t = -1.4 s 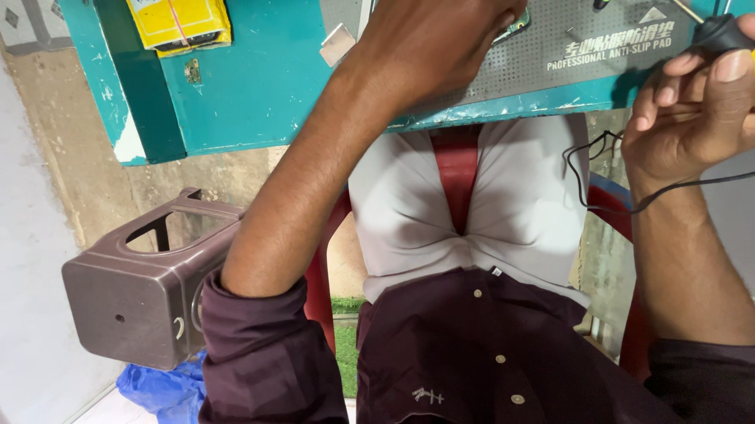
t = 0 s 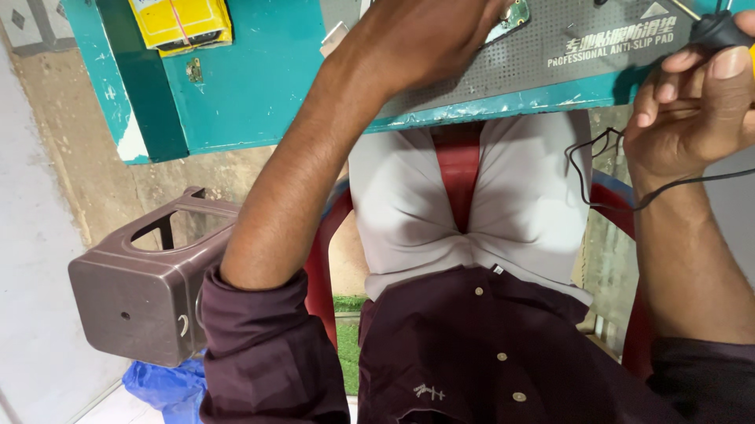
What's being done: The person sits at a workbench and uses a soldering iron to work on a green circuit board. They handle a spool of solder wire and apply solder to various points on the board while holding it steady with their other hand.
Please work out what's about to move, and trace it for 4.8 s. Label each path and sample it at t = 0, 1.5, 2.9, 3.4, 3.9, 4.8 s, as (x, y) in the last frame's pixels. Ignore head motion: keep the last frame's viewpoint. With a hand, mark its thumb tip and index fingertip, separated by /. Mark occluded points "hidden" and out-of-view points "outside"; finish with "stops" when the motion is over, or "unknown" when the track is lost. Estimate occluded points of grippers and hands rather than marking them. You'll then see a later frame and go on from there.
yellow and black soldering iron: (720, 32) (716, 42) (643, 148) (663, 176) (722, 193) (731, 178)
right hand: (752, 38)/(742, 9) (741, 55)/(734, 30) (639, 166)/(661, 150) (667, 182)/(680, 175) (713, 207)/(712, 199) (718, 206)/(722, 186)

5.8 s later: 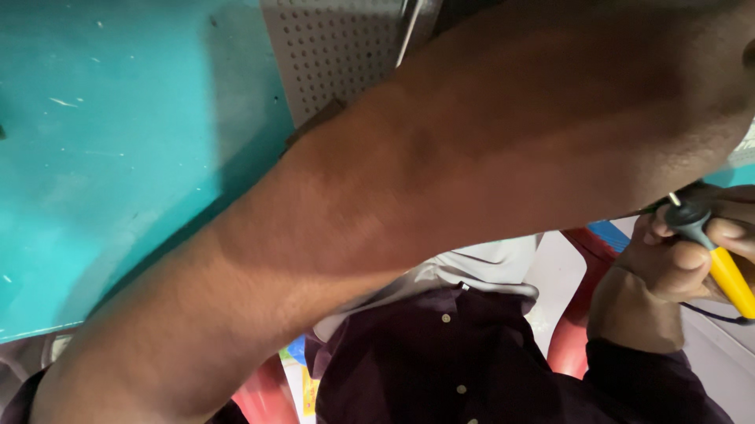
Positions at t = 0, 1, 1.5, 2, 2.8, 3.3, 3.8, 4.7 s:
yellow and black soldering iron: (690, 221) (644, 186) (657, 201) (736, 182) outside outside outside outside
right hand: (690, 264)/(680, 222) (648, 194)/(674, 180) (666, 204)/(698, 200) (724, 238)/(739, 191) outside outside outside outside

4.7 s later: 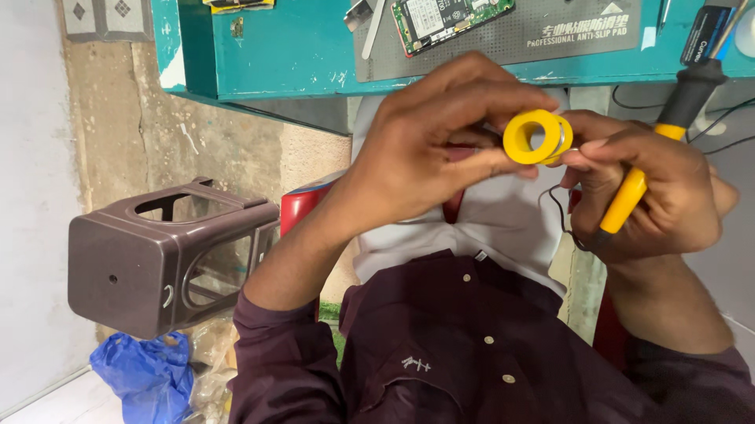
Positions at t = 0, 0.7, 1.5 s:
yellow and black soldering iron: (691, 94) (651, 93) (623, 92)
yellow spool of solder wire: (538, 138) (502, 111) (488, 96)
left hand: (533, 171)/(546, 101) (499, 135)/(483, 93) (476, 114)/(481, 69)
right hand: (587, 139)/(599, 135) (556, 138)/(573, 136) (537, 127)/(553, 130)

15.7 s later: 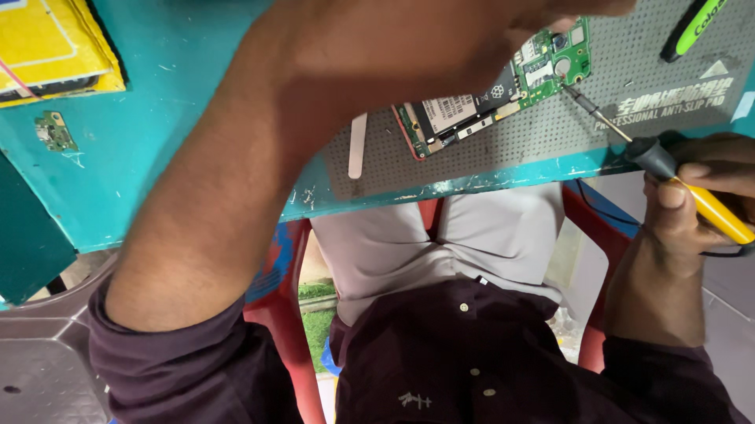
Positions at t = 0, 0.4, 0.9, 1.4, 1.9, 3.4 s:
yellow and black soldering iron: (651, 158) (652, 160) (655, 160) (657, 162) (660, 162) (674, 160)
left hand: (541, 16)/outside (532, 26)/(577, 42) (543, 38)/(566, 58) (534, 19)/(551, 43) (538, 27)/(541, 43) (533, 28)/(557, 42)
right hand: (667, 186)/(691, 173) (671, 190)/(688, 175) (669, 196)/(691, 176) (675, 194)/(692, 173) (673, 201)/(695, 177) (702, 198)/(715, 175)

